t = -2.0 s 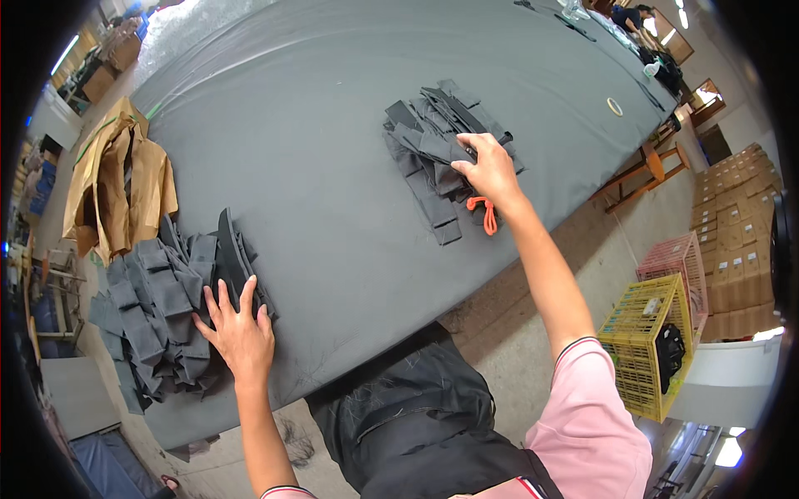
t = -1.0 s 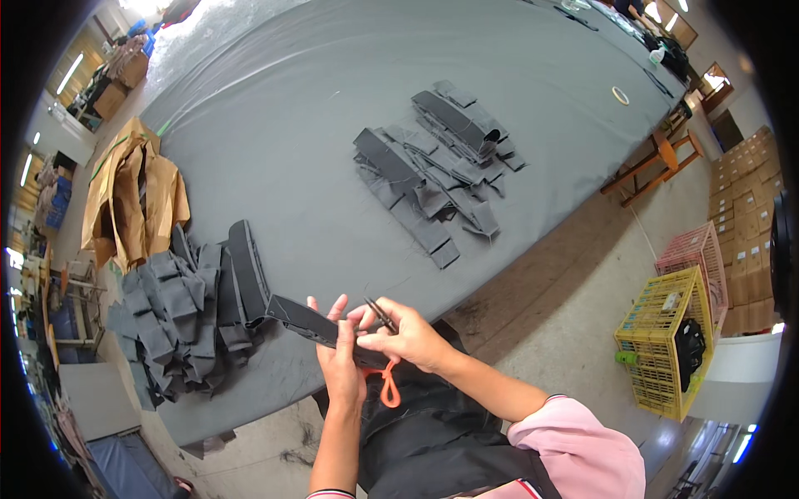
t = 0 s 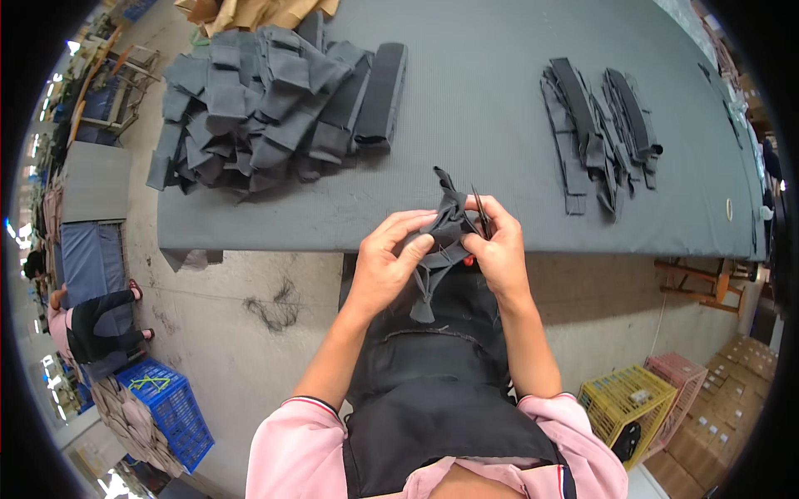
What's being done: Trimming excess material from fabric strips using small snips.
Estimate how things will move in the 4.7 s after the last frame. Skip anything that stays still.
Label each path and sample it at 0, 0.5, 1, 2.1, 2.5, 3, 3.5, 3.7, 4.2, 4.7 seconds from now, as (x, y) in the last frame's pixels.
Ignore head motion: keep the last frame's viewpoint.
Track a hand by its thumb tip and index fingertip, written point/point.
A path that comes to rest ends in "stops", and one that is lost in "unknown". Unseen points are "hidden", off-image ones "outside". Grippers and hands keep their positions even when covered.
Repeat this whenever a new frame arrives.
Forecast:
small snips with orange cord: (482, 217) (484, 270) (455, 270) (459, 279) (461, 279) (438, 315) (434, 326) stops
dark gray fabric strip: (442, 237) (432, 278) (427, 295) (432, 301) (427, 305) (408, 332) (408, 338) stops
left hand: (429, 237)/(432, 219) (415, 234)/(427, 266) (417, 236)/(426, 268) (435, 244)/(436, 280) (433, 247)/(436, 281) (451, 278)/(440, 310) (455, 293)/(452, 316) (453, 301)/(457, 315) (453, 303)/(451, 322) (458, 295)/(445, 324)
right hand: (471, 239)/(465, 208) (464, 271)/(479, 240) (480, 279)/(468, 262) (476, 289)/(468, 270) (475, 289)/(467, 272) (469, 316)/(463, 307) (468, 325)/(451, 318) (469, 324)/(448, 316) (466, 333)/(452, 322) (469, 326)/(451, 318)

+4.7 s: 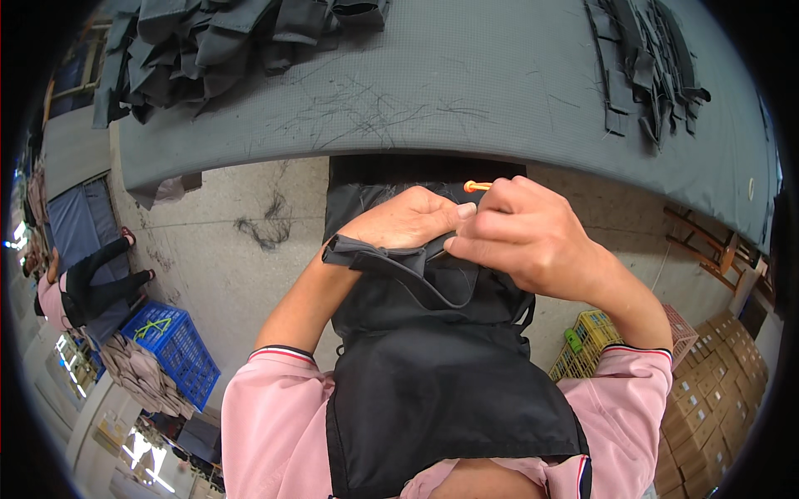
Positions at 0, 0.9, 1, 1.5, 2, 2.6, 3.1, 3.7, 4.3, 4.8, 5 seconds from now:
small snips with orange cord: (442, 251) (480, 230) (496, 205) (508, 204) (471, 193) (468, 197) (485, 165) (433, 217) (439, 219) (421, 176) (430, 201)
dark gray fabric strip: (406, 264) (454, 184) (450, 169) (424, 144) (423, 133) (443, 136) (408, 128) (391, 128) stops
left hand: (469, 207)/(451, 243) (450, 177)/(440, 154) (444, 180)/(429, 136) (434, 188)/(409, 133) (435, 185)/(394, 119) (435, 196)/(421, 126) (424, 148)/(423, 123) (361, 119)/(418, 106) (362, 123)/(412, 107) (372, 134)/(416, 109) (363, 134)/(410, 111)
right hand: (485, 251)/(463, 238) (483, 225)/(475, 198) (476, 201)/(467, 184) (498, 192)/(481, 186) (476, 209)/(483, 176) (499, 206)/(494, 192) (460, 173)/(470, 149) (440, 226)/(448, 203) (449, 222)/(457, 203) (433, 186)/(438, 163) (446, 203)/(450, 184)

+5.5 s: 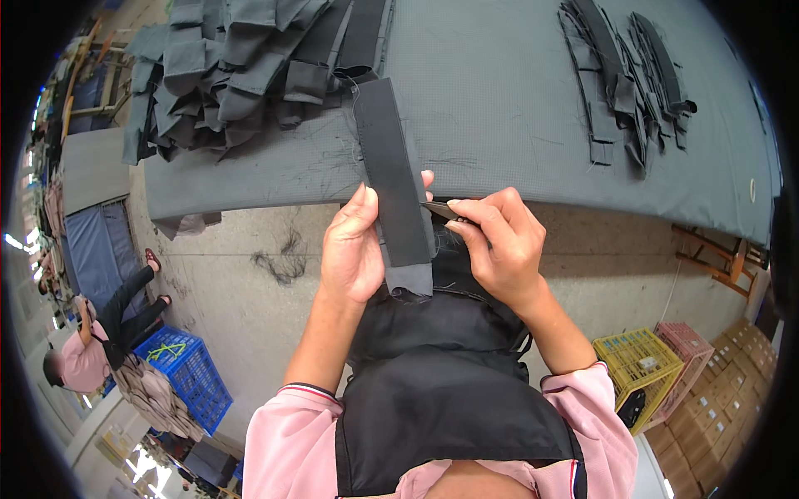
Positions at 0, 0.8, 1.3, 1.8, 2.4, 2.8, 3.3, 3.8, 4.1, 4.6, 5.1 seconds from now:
small snips with orange cord: (446, 212) (411, 235) (406, 238) (450, 254) (460, 196) (459, 206) (467, 210) (459, 205) (488, 186) (488, 194) (501, 203)
dark gray fabric strip: (393, 185) (416, 194) (420, 200) (408, 216) (414, 220) (410, 232) (418, 234) (421, 238) (431, 264) (421, 264) (409, 278)
left hand: (366, 185)/(402, 167) (406, 208)/(444, 198) (403, 213)/(439, 206) (385, 182)/(414, 171) (407, 190)/(422, 187) (405, 200)/(423, 197) (427, 213)/(437, 199) (434, 223)/(443, 204) (420, 223)/(455, 195) (418, 201)/(452, 188) (413, 210)/(449, 210)
right hand: (457, 220)/(461, 201) (420, 245)/(423, 223) (423, 242)/(417, 225) (419, 255)/(425, 217) (468, 208)/(470, 183) (466, 216)/(469, 194) (468, 219)/(471, 199) (462, 216)/(466, 192) (456, 205)/(456, 190) (498, 208)/(493, 181) (493, 213)/(490, 190)

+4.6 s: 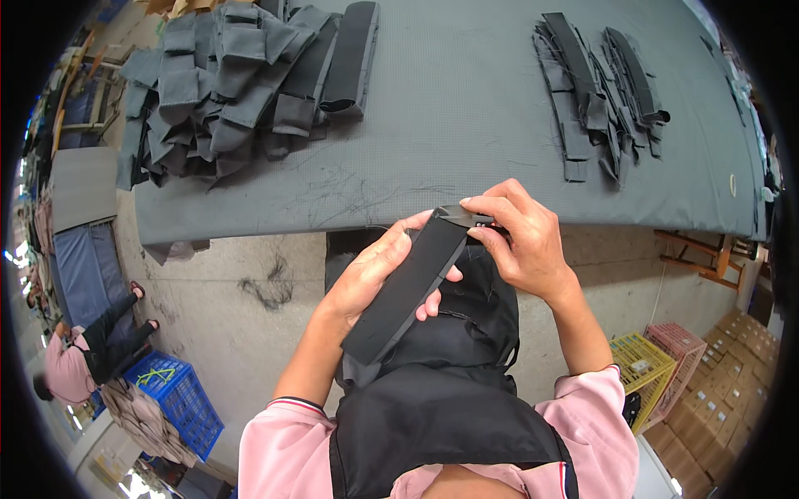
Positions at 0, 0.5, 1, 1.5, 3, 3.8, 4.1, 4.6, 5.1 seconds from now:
small snips with orange cord: (467, 218) (480, 226) (461, 246) (469, 235) (445, 240) (431, 239) (428, 239) (463, 234) (437, 270)
dark gray fabric strip: (406, 287) (395, 301) (396, 316) (399, 298) (410, 269) (412, 269) (413, 270) (415, 254) (415, 246)
left hand: (401, 229)/(433, 214) (397, 237)/(430, 235) (412, 256)/(443, 251) (421, 257)/(439, 240) (424, 248)/(427, 231) (432, 252)/(403, 216) (435, 252)/(411, 213) (431, 246)/(421, 221) (415, 232)/(418, 228)
right hand: (476, 231)/(471, 206) (472, 236)/(468, 215) (481, 245)/(465, 230) (482, 242)/(475, 224) (453, 249)/(457, 228) (443, 250)/(443, 230) (438, 252)/(441, 229) (435, 243)/(446, 234) (433, 260)/(430, 245)

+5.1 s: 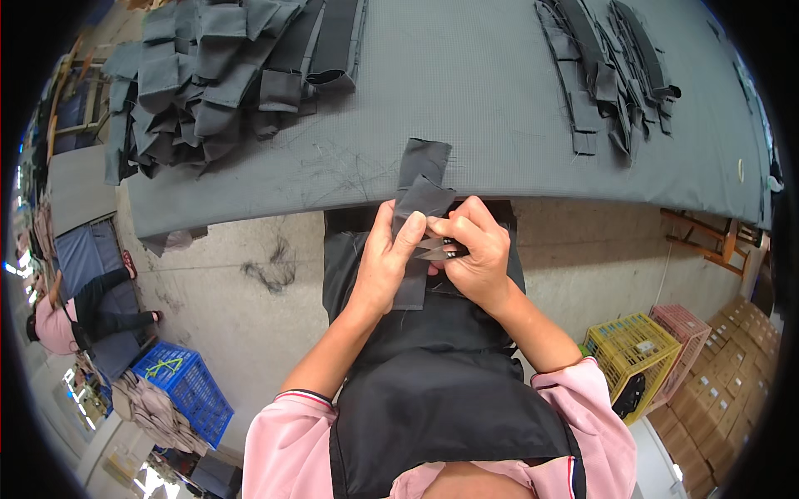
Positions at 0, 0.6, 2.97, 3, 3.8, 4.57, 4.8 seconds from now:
small snips with orange cord: (441, 248) (449, 224) (463, 224) (464, 221) (445, 233) (445, 244) (509, 208)
dark gray fabric strip: (417, 222) (406, 210) (412, 222) (411, 222) (419, 254) (427, 244) (423, 214)
left hand: (416, 208)/(419, 204) (409, 202)/(412, 192) (412, 209)/(415, 200) (411, 208)/(416, 200) (428, 253)/(437, 242) (432, 256)/(437, 235) (417, 241)/(413, 208)
right hand: (436, 237)/(433, 221) (454, 238)/(459, 214) (472, 230)/(472, 213) (472, 227)/(472, 210) (460, 240)/(453, 220) (460, 253)/(456, 232) (496, 222)/(498, 199)

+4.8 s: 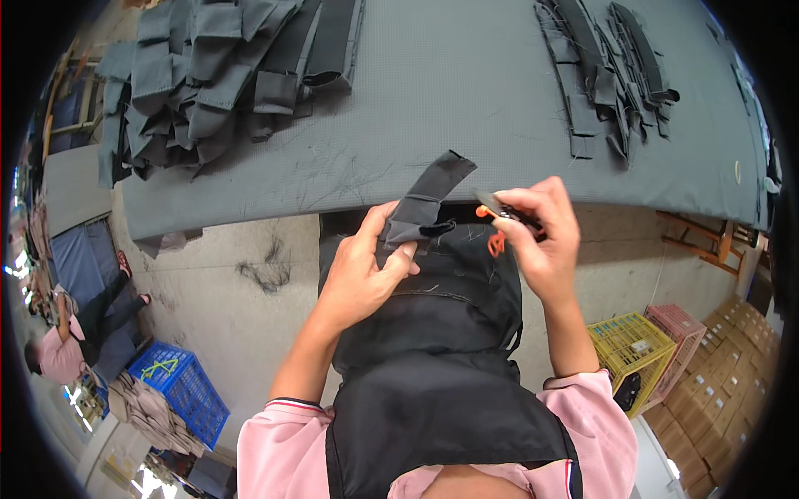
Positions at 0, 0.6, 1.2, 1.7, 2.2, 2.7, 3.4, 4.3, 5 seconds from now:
small snips with orange cord: (506, 212) (472, 225) (462, 217) (439, 218) (480, 214) (457, 218) (461, 219) (435, 277) (420, 282)
dark gray fabric strip: (418, 218) (412, 234) (414, 237) (425, 236) (416, 232) (410, 237) (405, 235) (376, 184) (397, 188)
left hand: (413, 246)/(408, 211) (411, 253)/(418, 221) (416, 252)/(424, 217) (426, 258)/(419, 197) (417, 250)/(419, 205) (409, 253)/(418, 217) (406, 243)/(415, 212) (365, 158)/(374, 153) (396, 166)/(401, 158)
right hand: (493, 226)/(495, 204) (475, 237)/(484, 212) (470, 232)/(479, 208) (458, 227)/(449, 205) (475, 230)/(481, 204) (469, 233)/(470, 210) (469, 235)/(473, 212) (448, 287)/(447, 267) (441, 291)/(431, 269)

